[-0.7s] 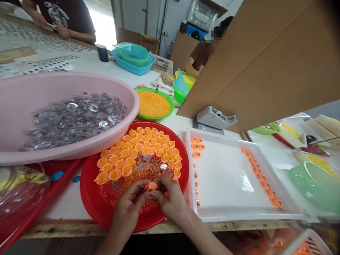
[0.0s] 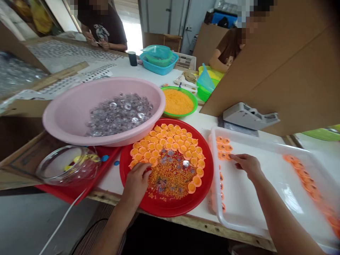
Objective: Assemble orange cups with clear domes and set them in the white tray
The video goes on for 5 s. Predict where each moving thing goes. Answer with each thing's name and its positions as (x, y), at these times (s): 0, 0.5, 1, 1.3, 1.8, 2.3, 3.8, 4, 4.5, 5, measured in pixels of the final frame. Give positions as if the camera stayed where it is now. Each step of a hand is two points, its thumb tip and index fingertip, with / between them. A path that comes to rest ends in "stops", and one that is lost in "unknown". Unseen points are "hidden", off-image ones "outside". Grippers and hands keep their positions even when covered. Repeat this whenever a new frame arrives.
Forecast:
orange cup: (153, 161) (153, 165) (155, 170) (156, 174) (159, 175) (162, 176) (169, 182) (170, 180) (168, 180) (234, 175)
clear dome: hidden hidden hidden hidden (181, 183) (180, 181) (172, 181) (173, 178) (172, 178) (235, 174)
left hand: (148, 170)/(152, 166) (150, 167)/(154, 166) (155, 172)/(157, 168) (155, 177)/(158, 171) (163, 179)/(161, 173) (166, 178)/(166, 168) (175, 187)/(180, 175) (174, 186)/(179, 172) (173, 185)/(173, 171) (143, 167)/(146, 166)
right hand: (229, 154)/(232, 158) (187, 166)/(184, 168) (185, 171)/(179, 170) (186, 180)/(180, 182) (183, 182)/(182, 184) (179, 182)/(183, 177) (175, 184)/(180, 180) (175, 184)/(178, 178) (172, 183)/(171, 179) (235, 173)/(236, 173)

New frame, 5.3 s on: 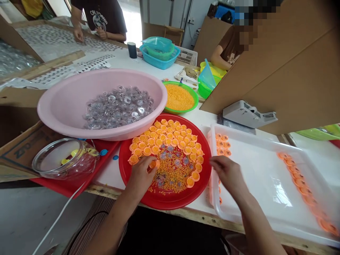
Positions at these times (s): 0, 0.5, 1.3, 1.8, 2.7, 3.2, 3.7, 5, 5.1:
orange cup: (154, 164) (156, 168) (162, 169) (171, 174) (174, 171) (172, 171) (171, 171) (220, 161) (220, 161)
orange cup: hidden (138, 153) (138, 153) (138, 153) (138, 153) (138, 153) (138, 153) (158, 165) (158, 167)
clear dome: hidden hidden (179, 170) (173, 172) (174, 169) (172, 170) (171, 169) hidden hidden
left hand: (154, 165)/(158, 161) (155, 171)/(161, 163) (168, 173)/(165, 166) (172, 171)/(174, 168) (175, 178)/(174, 173) (173, 176)/(171, 170) (171, 175)/(167, 167) (157, 167)/(160, 159) (156, 169)/(160, 161)
right hand: (213, 164)/(209, 162) (182, 165)/(174, 165) (177, 172)/(177, 167) (175, 175)/(174, 172) (181, 177)/(179, 176) (178, 176)/(177, 177) (175, 176)/(175, 169) (181, 168)/(176, 172) (179, 170)/(175, 174)

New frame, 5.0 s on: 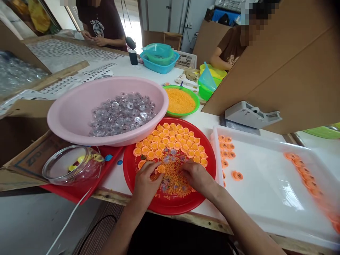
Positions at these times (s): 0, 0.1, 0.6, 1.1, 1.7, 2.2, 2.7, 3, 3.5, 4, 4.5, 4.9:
orange cup: (161, 169) (161, 171) (163, 174) (160, 173) (161, 173) (162, 176) (161, 169) (163, 170) (164, 172) (167, 175) (171, 182) (171, 178)
clear dome: hidden hidden hidden hidden hidden hidden hidden hidden hidden (178, 175) (172, 181) (171, 176)
left hand: (160, 171)/(163, 163) (159, 173)/(163, 165) (163, 177)/(164, 170) (165, 176)/(160, 171) (166, 176)/(163, 171) (165, 180)/(165, 172) (162, 173)/(162, 163) (165, 174)/(165, 163) (166, 174)/(165, 166) (169, 177)/(169, 168) (178, 186)/(180, 179) (174, 182)/(177, 176)
right hand: (184, 171)/(179, 175) (182, 173)/(178, 177) (175, 170)/(172, 168) (176, 186)/(173, 191) (181, 175)/(179, 176) (173, 170)/(170, 166) (179, 184)/(172, 185) (181, 180)/(176, 176) (182, 173)/(179, 174) (177, 178)/(179, 176) (178, 180)/(175, 181) (177, 180)/(176, 181)

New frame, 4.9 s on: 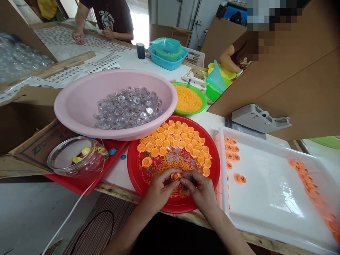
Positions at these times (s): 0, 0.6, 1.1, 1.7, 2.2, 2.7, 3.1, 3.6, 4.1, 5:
orange cup: (176, 176) (176, 178) (218, 162) (238, 168) stops
orange cup: (147, 162) (147, 162) (147, 162) (151, 163) (168, 172) (168, 170) (167, 172) (173, 173) (176, 175) (177, 177)
clear dome: (176, 175) (176, 176) (218, 160) hidden hidden hidden hidden hidden hidden hidden
left hand: (180, 181)/(183, 175) (179, 180)/(180, 173) (169, 168)/(167, 162) (151, 163)/(154, 159) (167, 174)/(169, 165) (172, 174)/(168, 166) (172, 173)/(169, 167) (179, 177)/(176, 169) (182, 179)/(181, 172) (183, 180)/(181, 173)
right hand: (182, 179)/(181, 180) (181, 179)/(183, 182) (222, 165)/(222, 163) (215, 166)/(211, 166) (186, 160)/(184, 159) (187, 167)/(185, 164) (187, 170)/(185, 169) (185, 176)/(185, 175) (186, 178)/(187, 170) (186, 177)/(188, 174)

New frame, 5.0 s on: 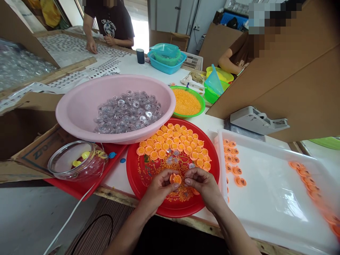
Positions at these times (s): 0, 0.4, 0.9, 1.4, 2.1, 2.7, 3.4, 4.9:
clear dome: (185, 178) (180, 181) (178, 185) (176, 182) (179, 176) (179, 181) (179, 178) (178, 176)
left hand: (182, 184)/(180, 176) (183, 184)/(184, 175) (183, 182)/(188, 179) (183, 190)/(182, 169) (179, 173)/(181, 169) (181, 175)/(181, 173) (181, 184)/(182, 172) (180, 182)/(181, 173)
right hand: (185, 180)/(187, 177) (183, 183)/(185, 180) (179, 186)/(182, 185) (179, 185)/(178, 185) (181, 176)/(182, 178) (180, 179)/(181, 179) (183, 180)/(184, 182) (183, 182)/(184, 179)

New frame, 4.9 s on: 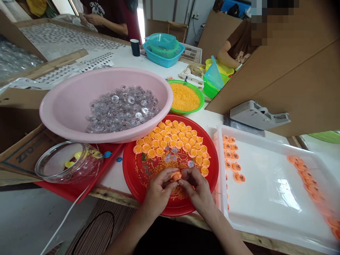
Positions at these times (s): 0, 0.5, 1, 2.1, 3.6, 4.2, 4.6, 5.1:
orange cup: (176, 176) (181, 179) (182, 181) (238, 184) (234, 182) stops
orange cup: (160, 152) (160, 152) (160, 152) (160, 152) (164, 174) (175, 177) (177, 176) (180, 179)
clear dome: (176, 175) (181, 177) (181, 180) (237, 183) hidden hidden hidden hidden
clear dome: hidden hidden hidden hidden (182, 175) (189, 173) (185, 175) (181, 179)
left hand: (178, 182)/(179, 172) (178, 182)/(183, 175) (181, 187)/(181, 175) (156, 158)/(158, 156) (167, 171)/(166, 166) (177, 175)/(178, 168) (178, 174)/(180, 169) (183, 181)/(186, 174)
right hand: (181, 181)/(182, 178) (186, 183)/(186, 179) (185, 185)/(189, 185) (234, 182)/(238, 187) (182, 175)/(183, 171) (187, 176)/(189, 171) (183, 178)/(186, 177) (181, 182)/(183, 179)

